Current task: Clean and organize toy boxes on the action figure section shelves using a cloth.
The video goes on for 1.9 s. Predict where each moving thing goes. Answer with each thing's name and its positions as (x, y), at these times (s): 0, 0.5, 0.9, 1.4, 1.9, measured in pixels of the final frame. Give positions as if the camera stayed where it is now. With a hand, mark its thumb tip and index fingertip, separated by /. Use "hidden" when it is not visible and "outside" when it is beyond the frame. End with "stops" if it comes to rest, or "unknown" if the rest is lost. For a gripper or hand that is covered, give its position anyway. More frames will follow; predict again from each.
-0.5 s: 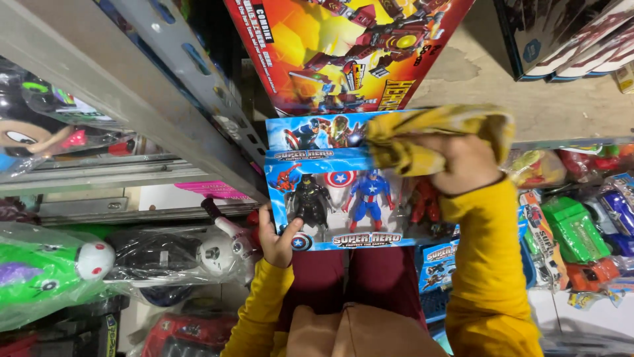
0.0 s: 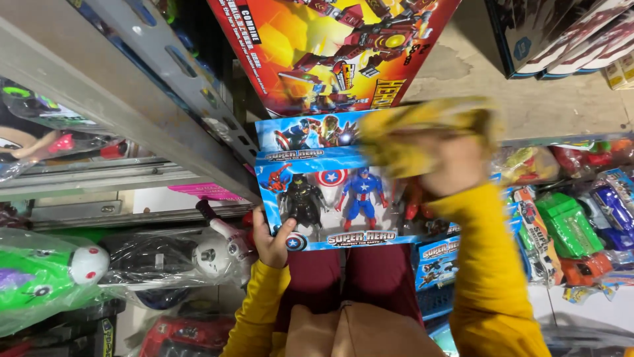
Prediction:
yellow cloth: (426, 131) (331, 148) (489, 158) (488, 170) (471, 191)
left hand: (291, 221)/(276, 204) (294, 222)/(280, 204) (294, 219)/(281, 198) (294, 218)/(275, 187) (293, 217)/(269, 188)
right hand: (398, 167)/(394, 132) (324, 179)/(293, 150) (469, 173)/(475, 154) (469, 196)/(478, 183) (453, 210)/(466, 183)

